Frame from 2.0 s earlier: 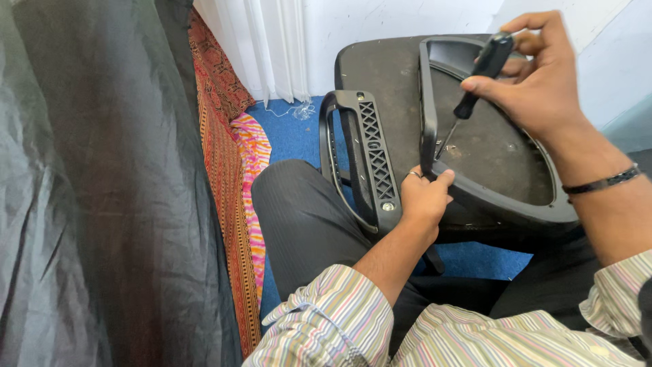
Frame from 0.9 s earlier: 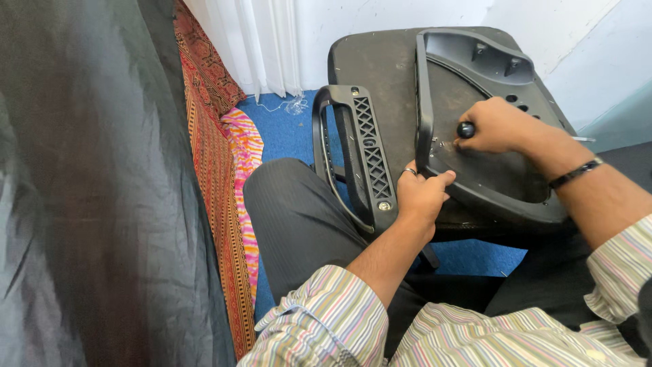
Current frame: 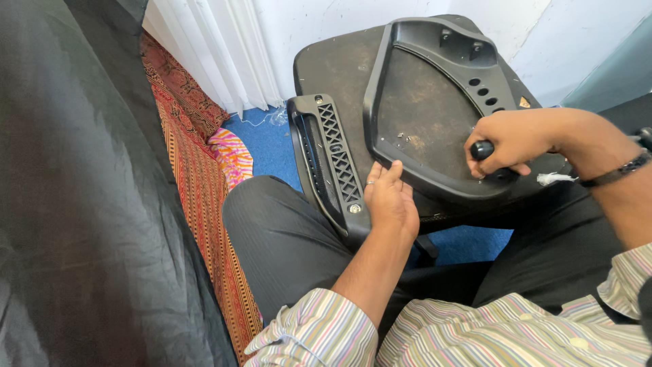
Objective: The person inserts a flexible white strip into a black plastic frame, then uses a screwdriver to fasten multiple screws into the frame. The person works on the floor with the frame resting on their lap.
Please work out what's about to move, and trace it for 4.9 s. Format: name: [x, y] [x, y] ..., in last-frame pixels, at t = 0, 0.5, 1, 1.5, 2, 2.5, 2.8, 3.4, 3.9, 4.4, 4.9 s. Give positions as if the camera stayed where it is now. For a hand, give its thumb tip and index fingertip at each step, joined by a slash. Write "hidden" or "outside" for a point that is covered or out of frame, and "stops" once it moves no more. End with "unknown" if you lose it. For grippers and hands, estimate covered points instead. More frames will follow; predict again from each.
black-handled screwdriver: [483, 150] [466, 139] [461, 154] [454, 159] [488, 87] [472, 96] [472, 95] [462, 107] [464, 107] [471, 103] [459, 108]
black plastic armrest frame with a row of holes: [444, 110] [426, 114] [423, 116] [425, 118] [420, 115] stops
left hand: [397, 160]/[381, 156] [452, 187]/[458, 189] [450, 187]/[455, 191] [452, 191]/[454, 195] [450, 188]/[451, 191] [448, 187]/[451, 190] [447, 186]/[451, 190] [445, 189]/[443, 192] stops
right hand: [481, 176]/[480, 175] [457, 169]/[458, 170] [458, 188]/[461, 184] [458, 192]/[463, 187] [479, 73]/[452, 43] [474, 67]/[465, 28] [476, 70]/[468, 32] [462, 80]/[461, 47] [458, 88]/[460, 42] [483, 89]/[474, 41] [460, 102]/[453, 47]

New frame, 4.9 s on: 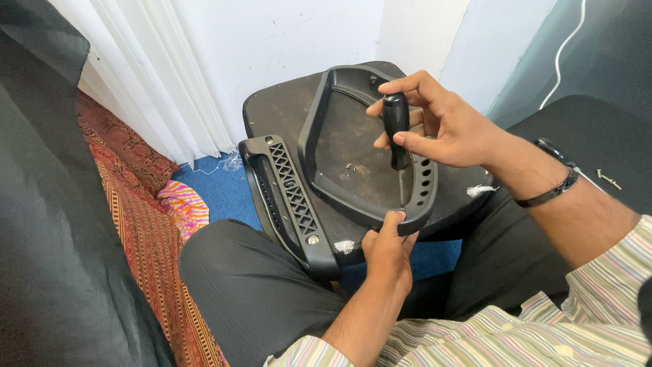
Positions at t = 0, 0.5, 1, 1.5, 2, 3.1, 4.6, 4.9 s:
right hand: [398, 137]/[384, 93] [404, 130]/[389, 88] [403, 131]/[392, 90] [406, 126]/[394, 91] [404, 119]/[394, 87] [387, 125]/[386, 97] [390, 132]/[373, 102] [384, 137]/[366, 105]

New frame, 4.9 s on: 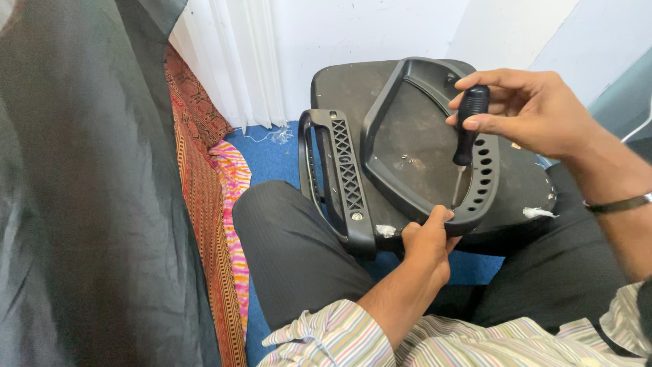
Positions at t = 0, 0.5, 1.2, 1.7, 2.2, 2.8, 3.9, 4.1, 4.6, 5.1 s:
black-handled screwdriver: [467, 138] [557, 65] [477, 168] [465, 174] [453, 141] [443, 146] [485, 175] [487, 175] stops
black plastic armrest frame with a row of holes: [431, 144] [436, 144] [446, 137] [444, 141] stops
left hand: [448, 209]/[440, 217] [449, 207]/[450, 215] [376, 156]/[379, 162] [420, 177]/[411, 181] [436, 187]/[421, 193] [436, 187]/[422, 195] [431, 188]/[421, 195] stops
right hand: [466, 123]/[454, 88] [535, 50]/[530, 32] [465, 201]/[453, 173] [446, 205]/[449, 173] [438, 156]/[431, 151] [428, 163]/[430, 160] [432, 183]/[439, 185] [432, 181]/[438, 186] [432, 185]/[435, 187] [439, 186]/[439, 188]

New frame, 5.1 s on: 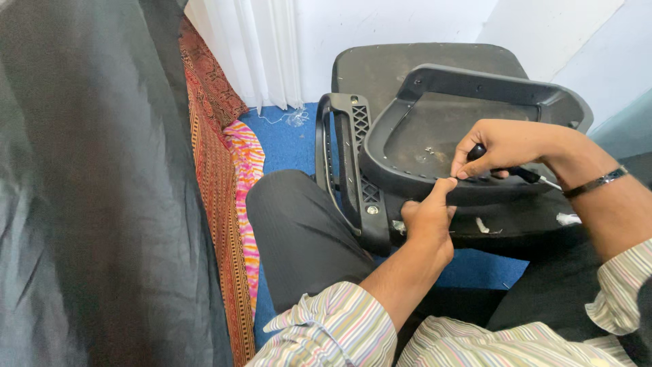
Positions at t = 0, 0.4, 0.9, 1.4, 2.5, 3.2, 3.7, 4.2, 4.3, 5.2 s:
black-handled screwdriver: [517, 171] [515, 169] [516, 174] [507, 168] [513, 158] [510, 102] [506, 97] [499, 99] stops
right hand: [458, 180]/[458, 182] [456, 183]/[459, 180] [455, 176]/[452, 175] [450, 177]/[449, 168] [452, 156]/[449, 146] [514, 91]/[541, 48] [517, 79]/[549, 36] [507, 79]/[537, 34] [498, 81]/[534, 35] [507, 68]/[507, 33]

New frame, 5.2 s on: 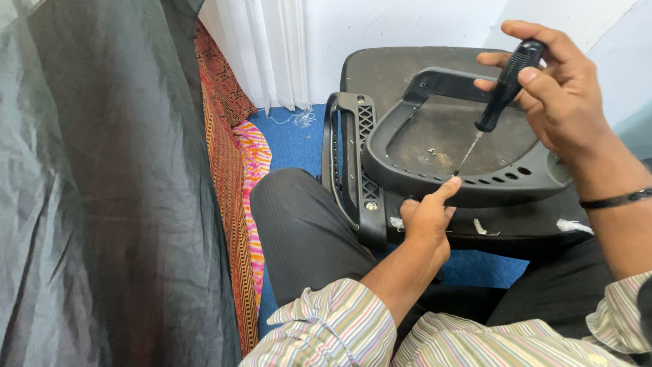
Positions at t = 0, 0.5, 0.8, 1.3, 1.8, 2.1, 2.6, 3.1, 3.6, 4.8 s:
black-handled screwdriver: [499, 102] [505, 102] [499, 101] [482, 102] [490, 104] [481, 103] [483, 101] [489, 101] [487, 104] [495, 105]
left hand: [454, 180]/[437, 188] [454, 182]/[438, 184] [447, 176]/[432, 189] [445, 178]/[429, 187] stops
right hand: [512, 69]/[513, 35] [498, 81]/[536, 44] [516, 79]/[509, 35] [495, 75]/[494, 40] [505, 78]/[503, 43] [482, 82]/[486, 45] [510, 65]/[505, 42] [510, 78]/[507, 43] [503, 84]/[506, 46] [499, 74]/[525, 48]

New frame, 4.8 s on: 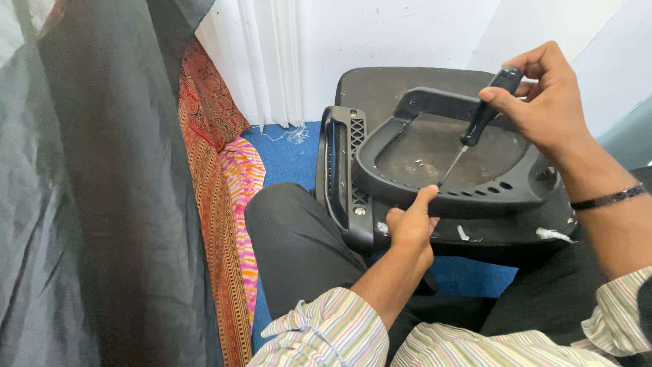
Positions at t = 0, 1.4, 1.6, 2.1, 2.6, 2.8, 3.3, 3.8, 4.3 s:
black-handled screwdriver: [481, 119] [486, 121] [488, 121] [483, 118] [605, 66] [612, 120] [521, 188] [510, 178] hidden
black plastic armrest frame with a row of holes: [458, 152] [461, 148] [462, 148] [464, 149] [469, 149] [476, 151] [463, 153] [448, 159] [442, 160]
left hand: [431, 188]/[422, 198] [438, 187]/[427, 193] [438, 187]/[425, 191] [440, 187]/[426, 196] [436, 184]/[424, 196] [426, 176]/[412, 185] [402, 153]/[395, 157] [438, 197]/[426, 198] [440, 200]/[430, 200]
right hand: [483, 91]/[506, 67] [506, 104]/[506, 62] [495, 95]/[508, 61] [491, 99]/[500, 60] [577, 57]/[586, 46] [554, 114]/[563, 108] [484, 212]/[480, 202] [451, 174]/[443, 176] [425, 168]/[435, 166]

